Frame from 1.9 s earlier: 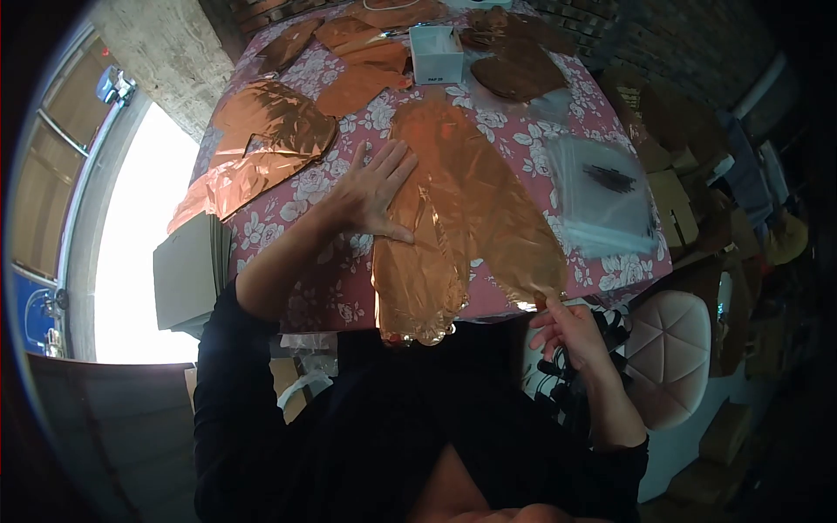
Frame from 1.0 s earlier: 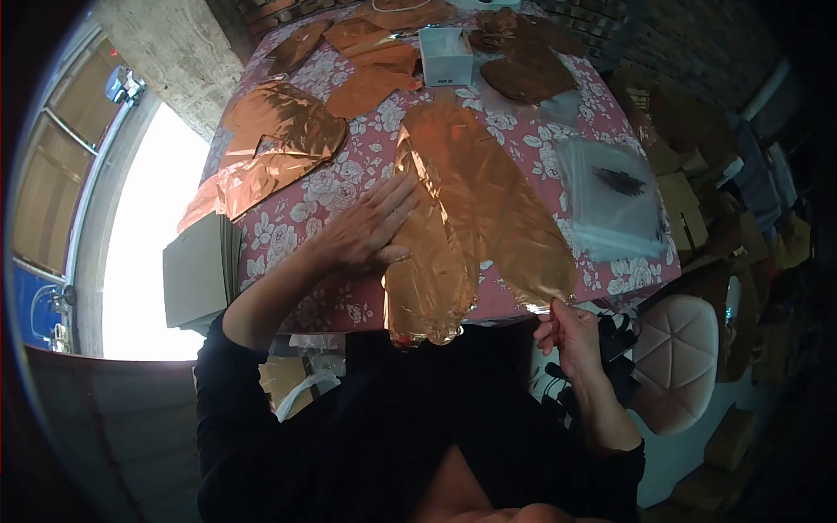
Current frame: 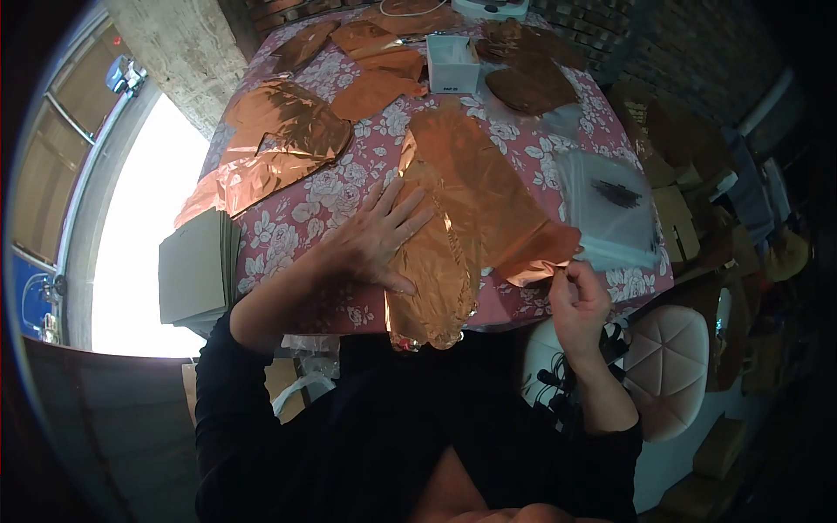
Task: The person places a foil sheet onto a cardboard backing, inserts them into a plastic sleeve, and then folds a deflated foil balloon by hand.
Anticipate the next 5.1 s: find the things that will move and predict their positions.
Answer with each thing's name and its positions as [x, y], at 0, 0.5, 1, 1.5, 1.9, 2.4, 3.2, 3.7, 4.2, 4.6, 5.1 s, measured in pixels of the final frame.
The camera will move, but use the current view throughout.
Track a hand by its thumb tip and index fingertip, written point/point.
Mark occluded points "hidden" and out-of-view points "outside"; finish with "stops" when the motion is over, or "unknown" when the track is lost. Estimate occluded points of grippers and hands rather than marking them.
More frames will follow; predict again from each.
copper foil balloon: [466, 216] [437, 217] [437, 220] [435, 215] [435, 219] [434, 223] [435, 218] [430, 221] [434, 222] [432, 226] [432, 209]
right hand: [556, 276]/[557, 279] [449, 303]/[454, 301] [483, 210]/[483, 172] [456, 169]/[470, 131] [451, 214]/[459, 163] [461, 259]/[444, 216] [460, 275]/[441, 231] [460, 275]/[442, 231] [470, 306]/[455, 239] [442, 325]/[427, 298] [459, 292]/[441, 274]

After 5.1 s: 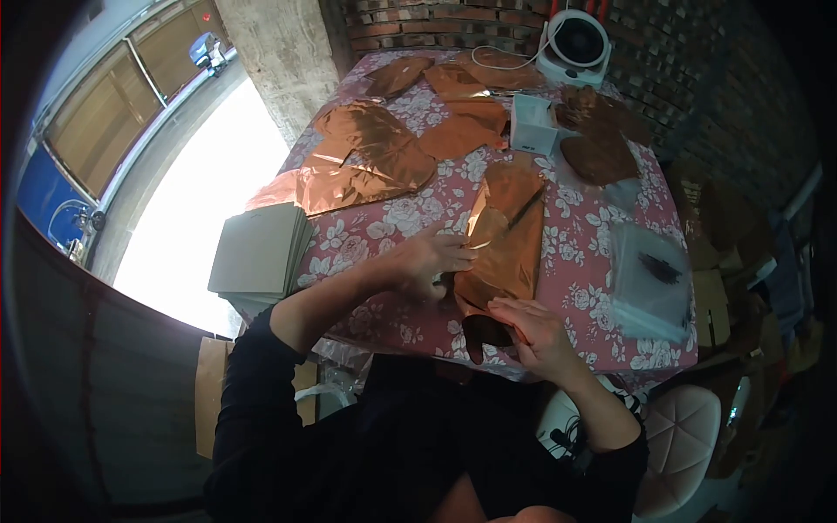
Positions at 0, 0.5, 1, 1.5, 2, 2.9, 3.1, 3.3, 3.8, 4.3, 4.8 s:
copper foil balloon: [500, 254] [499, 267] [494, 269] [495, 266] [498, 264] [505, 253] [499, 260] [498, 265] [494, 282] [496, 279] [506, 237]
left hand: [435, 288]/[470, 267] [448, 279]/[470, 268] [446, 278]/[470, 268] [442, 277]/[472, 268] [442, 279]/[472, 267] [456, 279]/[474, 263] [454, 281]/[472, 261] [456, 292]/[471, 271] [450, 332]/[466, 301] [455, 312]/[464, 292] [468, 256]/[455, 265]
right hand: [508, 330]/[497, 311] [521, 322]/[520, 281] [507, 316]/[503, 275] [510, 321]/[507, 276] [476, 368]/[480, 326] [504, 330]/[496, 299] [555, 310]/[561, 282] [543, 303]/[542, 280] [523, 324]/[514, 306] [523, 319]/[517, 299] [525, 275]/[521, 285]

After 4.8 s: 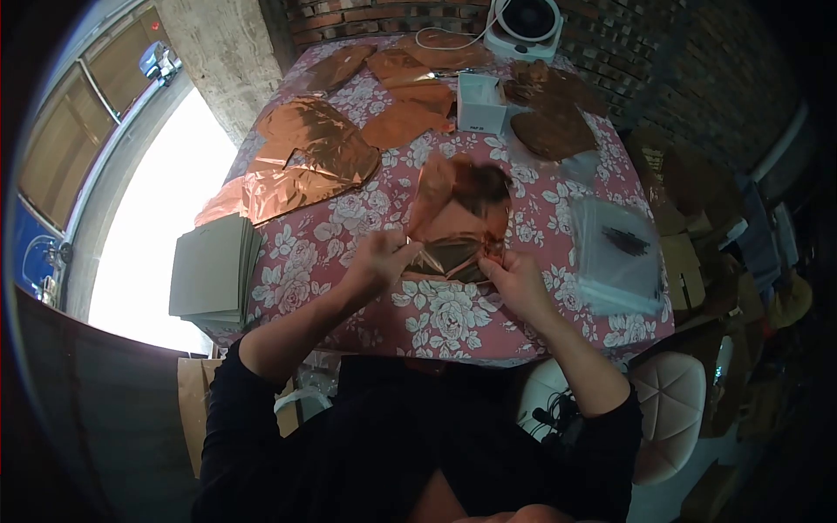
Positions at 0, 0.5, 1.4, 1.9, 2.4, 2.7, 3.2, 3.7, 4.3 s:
copper foil balloon: [456, 225] [455, 221] [447, 237] [450, 239] [452, 247] [456, 298] [459, 352] [440, 368] [435, 365]
left hand: [418, 250]/[406, 260] [421, 237]/[408, 254] [431, 255]/[411, 224] [443, 270]/[426, 220] [444, 277]/[427, 226] [442, 334]/[428, 277] [379, 367]/[385, 356] [392, 371]/[399, 389] [396, 372]/[395, 383]
right hand: [481, 262]/[479, 273] [491, 259]/[505, 234] [478, 277]/[491, 234] [473, 277]/[484, 232] [497, 299]/[509, 289] [482, 378]/[470, 387] [479, 379]/[465, 372] [471, 395]/[458, 384] [464, 396]/[450, 387]

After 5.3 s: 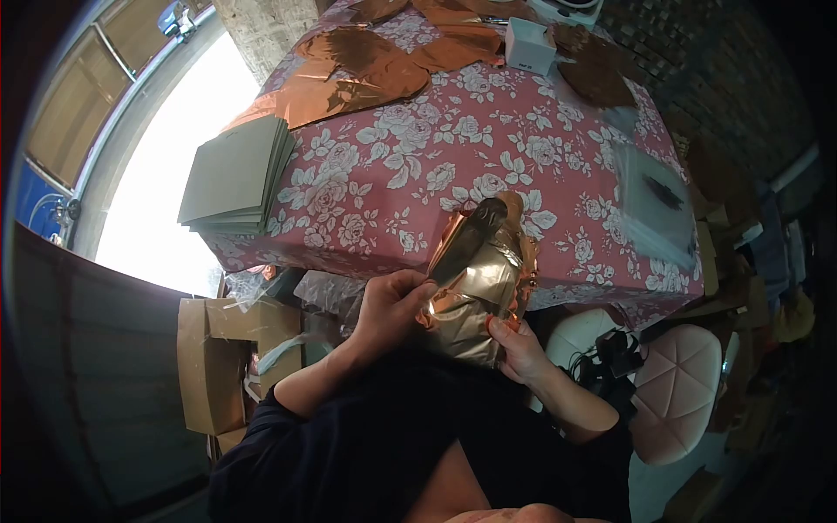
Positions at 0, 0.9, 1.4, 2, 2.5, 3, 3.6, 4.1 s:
left hand: [432, 288]/[434, 291] [434, 289]/[429, 281] [431, 287]/[432, 293] [422, 277]/[425, 287] [421, 278]/[424, 287] [420, 282]/[422, 291] [421, 285]/[416, 285] [422, 286]/[423, 288]
right hand: [493, 320]/[477, 313] [495, 329]/[479, 314] [493, 331]/[477, 316] [512, 322]/[520, 324] [508, 314]/[513, 319] [512, 308]/[517, 297] [500, 310]/[492, 311] [498, 313]/[488, 311]

